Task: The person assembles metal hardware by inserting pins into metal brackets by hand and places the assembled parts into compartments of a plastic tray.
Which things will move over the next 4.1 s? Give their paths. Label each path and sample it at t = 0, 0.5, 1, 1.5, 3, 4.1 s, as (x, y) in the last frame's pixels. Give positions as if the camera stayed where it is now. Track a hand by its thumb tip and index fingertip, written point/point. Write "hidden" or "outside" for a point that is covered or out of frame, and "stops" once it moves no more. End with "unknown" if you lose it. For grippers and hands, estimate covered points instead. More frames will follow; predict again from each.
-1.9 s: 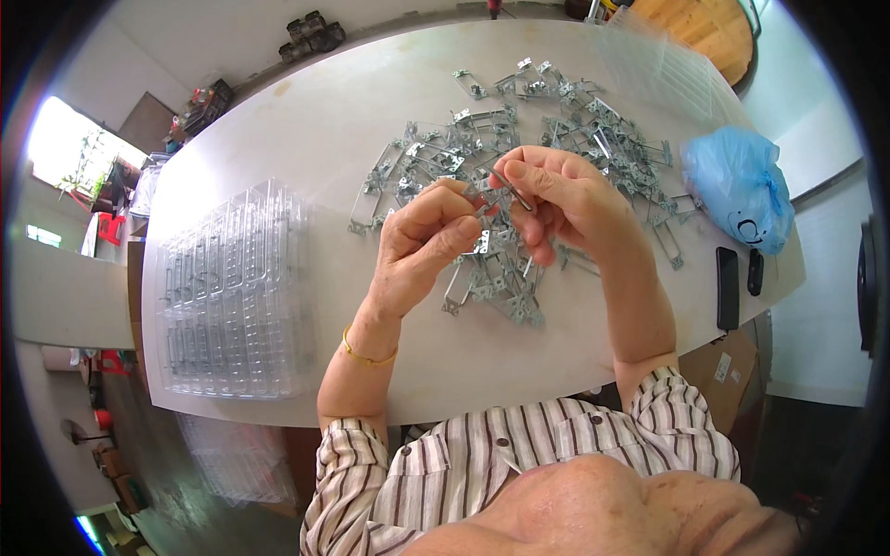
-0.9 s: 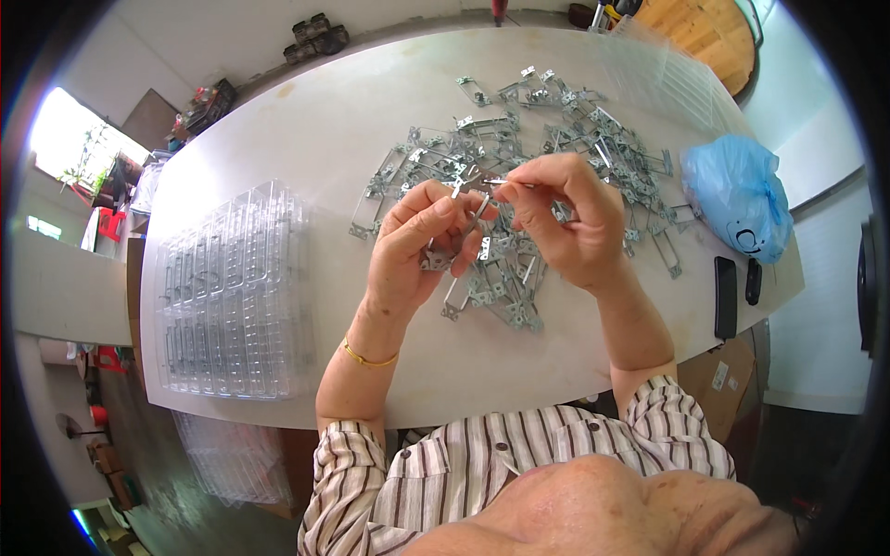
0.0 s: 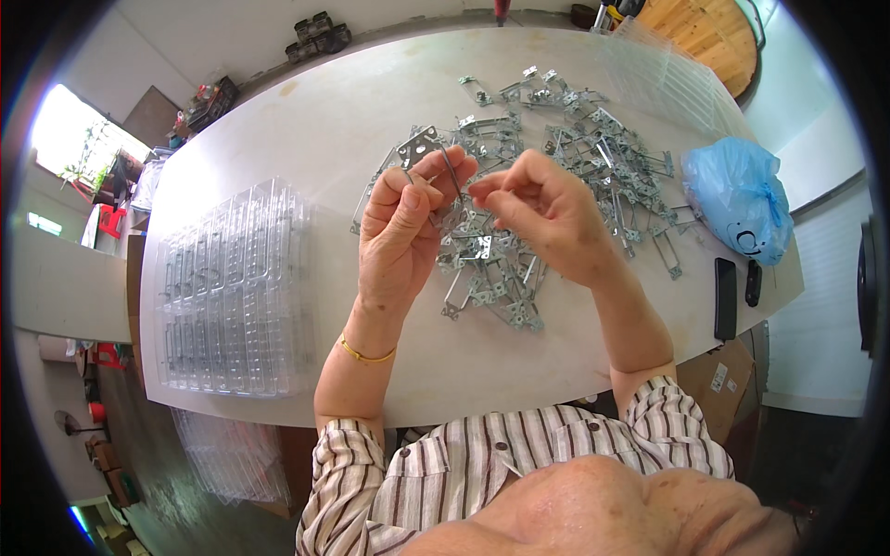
metal bracket: (435, 178) (430, 169) (467, 215) (461, 198) (459, 209) (481, 190)
thin metal pin: (476, 195) (486, 186) (531, 188) (526, 160) (528, 153) (508, 161)
left hand: (414, 188)/(430, 201) (413, 193)/(445, 187) (422, 176)/(472, 191) (430, 173)/(464, 206) (418, 186)/(445, 228) (453, 205)/(469, 224)
right hand: (501, 187)/(512, 188) (505, 177)/(519, 177) (530, 193)/(548, 190) (539, 166)/(548, 157) (533, 165)/(530, 154) (521, 164)/(504, 157)

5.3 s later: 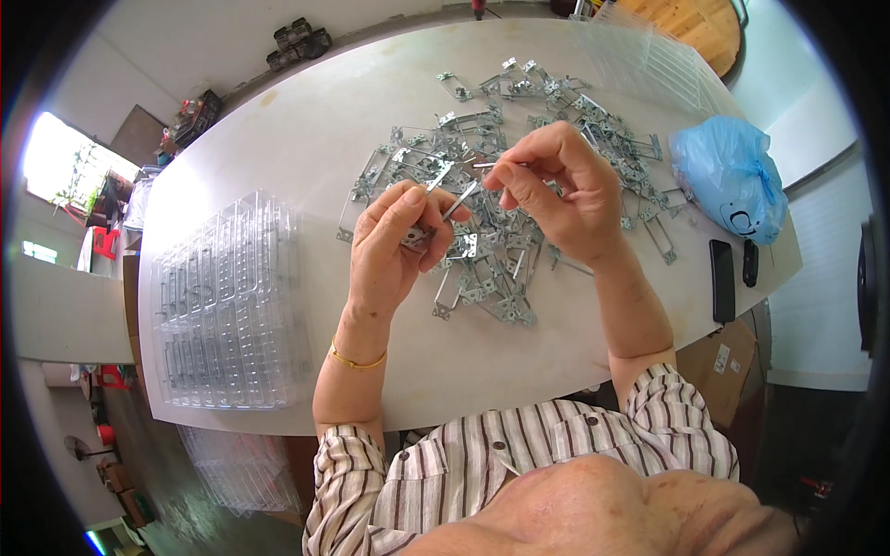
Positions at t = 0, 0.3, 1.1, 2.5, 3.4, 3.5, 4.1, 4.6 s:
metal bracket: (442, 200) (445, 195) (469, 194) (174, 315) (207, 342) (208, 342) (217, 337) hidden
thin metal pin: (487, 165) (478, 168) (512, 158) (486, 341) (496, 341) (491, 339) (505, 346) (699, 297)
left hand: (410, 185)/(431, 219) (410, 187)/(435, 214) (404, 170)/(444, 178) (174, 340)/(178, 344) (213, 354)/(211, 359) (215, 352)/(213, 358) (223, 348)/(220, 358) (272, 313)/(267, 332)
right hand: (509, 164)/(518, 160) (481, 182)/(494, 177) (519, 160)/(537, 165) (488, 341)/(502, 327) (485, 339)/(505, 331) (482, 340)/(502, 332) (492, 347)/(516, 342) (725, 328)/(705, 261)

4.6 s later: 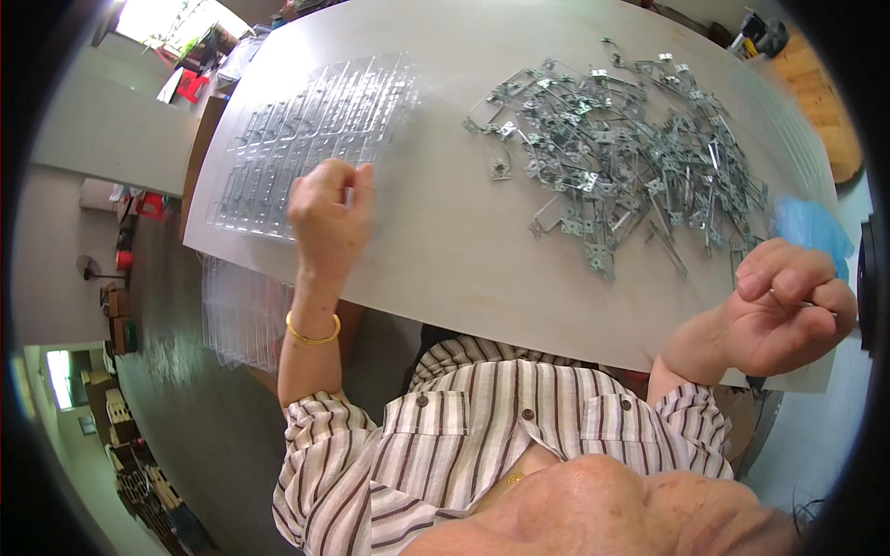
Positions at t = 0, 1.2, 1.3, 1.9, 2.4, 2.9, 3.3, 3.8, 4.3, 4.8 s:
metal bracket: (484, 113) (484, 102) (513, 123) (623, 149) (629, 155) (652, 173) (633, 186) (641, 200) (613, 156) (621, 141)
thin metal pin: (804, 303) (825, 329) (805, 274) (714, 138) (696, 134) (692, 139) (710, 163) (690, 160) (725, 136) (676, 110)
left hand: (366, 167)/(351, 183) (482, 90)/(485, 96) (510, 98)/(515, 106) (604, 108)/(615, 137) (615, 120)/(623, 149) (640, 141)/(643, 162) (637, 145)/(638, 171) (628, 155)/(623, 182) (599, 112)/(600, 141) (598, 110)/(605, 137)
right hand: (819, 336)/(813, 277) (823, 373)/(828, 303) (822, 308)/(816, 260) (726, 157)/(743, 158) (703, 154)/(723, 152) (696, 161)/(717, 164) (739, 176)/(733, 167) (697, 159)/(701, 145) (711, 141)/(719, 115) (694, 142)/(711, 126)

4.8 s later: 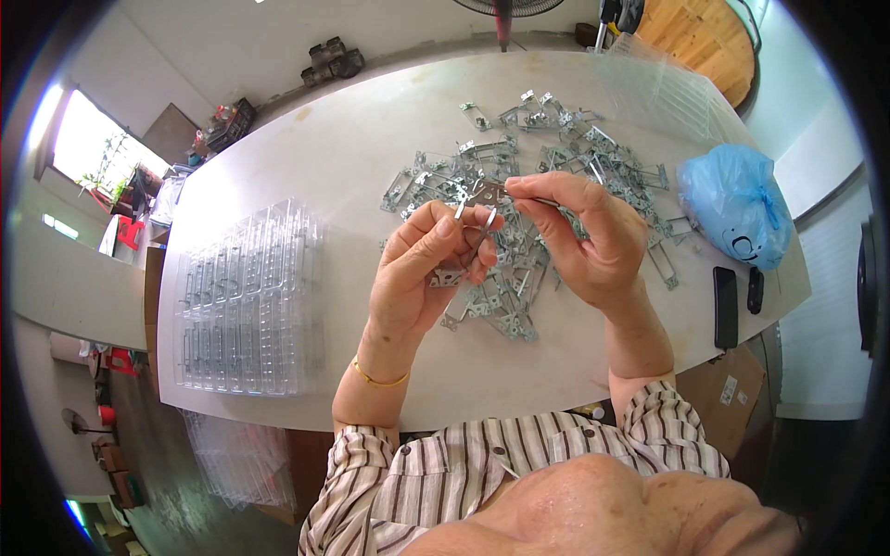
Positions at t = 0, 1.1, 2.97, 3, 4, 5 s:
metal bracket: (467, 232) (479, 232) (469, 237) (468, 237) (435, 220) (423, 218)
thin metal pin: (501, 185) (507, 208) (509, 201) (504, 203) (472, 214) hidden
left hand: (440, 216)/(453, 236) (467, 257)/(460, 260) (444, 215)/(461, 236) (445, 215)/(462, 236) (410, 227)/(430, 226) (365, 212)/(420, 214)
right hand: (530, 200)/(534, 184) (520, 231)/(498, 193) (520, 207)/(528, 199) (519, 208)/(527, 199) (476, 237)/(490, 224) (499, 243)/(526, 228)

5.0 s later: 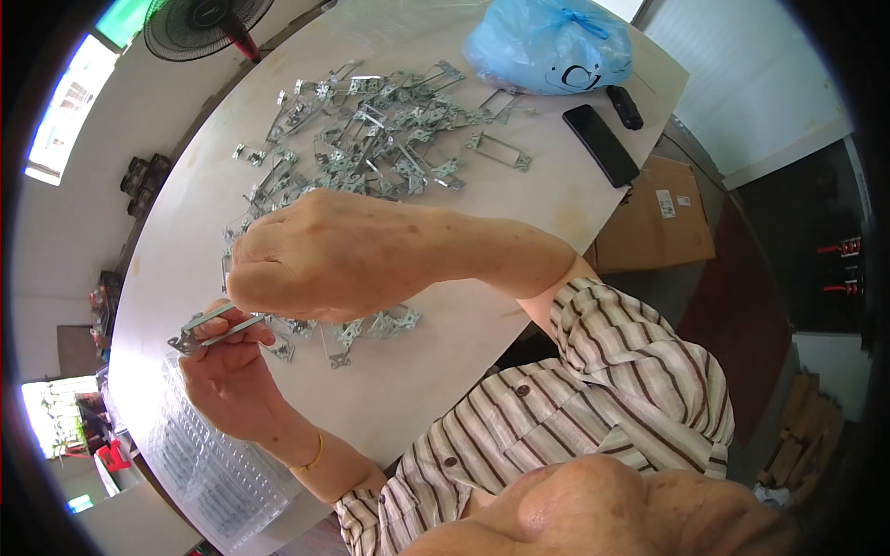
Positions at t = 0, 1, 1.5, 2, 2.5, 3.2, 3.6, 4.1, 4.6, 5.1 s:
metal bracket: (220, 328) (274, 361) (261, 320) (257, 318) (254, 310) (236, 306) (256, 297) (270, 313) (243, 318) (242, 315)
thin metal pin: hidden hidden (247, 236) (242, 267) (236, 265) (219, 281) (227, 266) (239, 245) (253, 223) (236, 260)
left hand: (180, 365)/(214, 329) (249, 336)/(275, 338) (229, 308)/(254, 328) (229, 312)/(254, 331) (230, 308)/(255, 317) (239, 328)/(246, 322) (266, 315)/(263, 314) (254, 310)/(271, 313) (210, 319)/(244, 335) (210, 319)/(243, 335)
right hand: (273, 310)/(269, 288) (296, 318)/(294, 300) (264, 230)/(263, 208) (262, 256)/(259, 252) (256, 262)/(257, 256) (254, 279)/(239, 261) (263, 278)/(271, 257) (259, 221)/(262, 211) (255, 240)/(250, 224) (252, 251)/(248, 245)

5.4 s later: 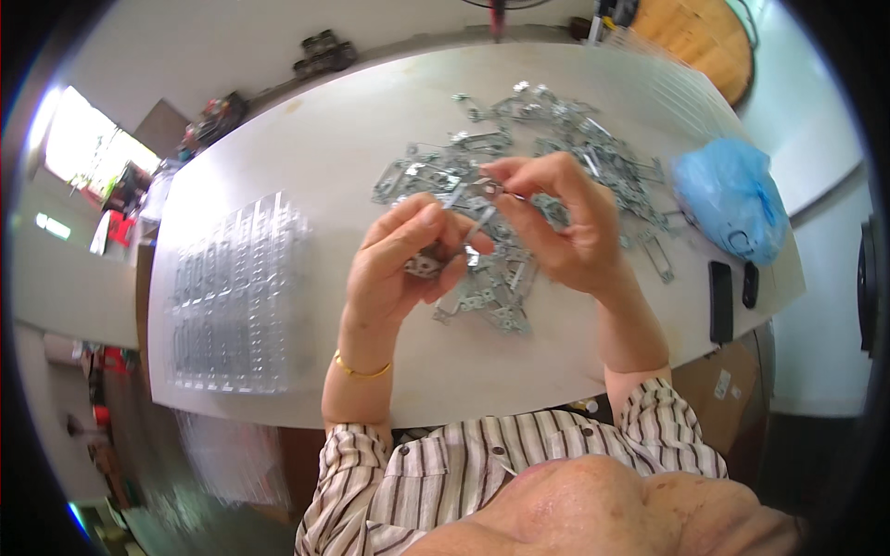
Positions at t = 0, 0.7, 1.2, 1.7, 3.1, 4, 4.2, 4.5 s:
metal bracket: (453, 225) (427, 222) (452, 207) (466, 208) (481, 193) (213, 259) (223, 254) (232, 252)
thin metal pin: (501, 190) (504, 181) (485, 185) (497, 194) (523, 162) (463, 263) (455, 267) (454, 263)
left hand: (427, 203)/(438, 237) (396, 199)/(416, 235) (434, 209)/(454, 221) (466, 228)/(461, 222) (473, 227)/(468, 211) (213, 279)/(212, 278) (221, 267)/(219, 268) (232, 261)/(231, 264)
right hand: (506, 199)/(517, 188) (507, 190)/(511, 175) (504, 198)/(499, 185) (503, 204)/(508, 203) (533, 177)/(529, 175) (473, 263)/(473, 255) stops

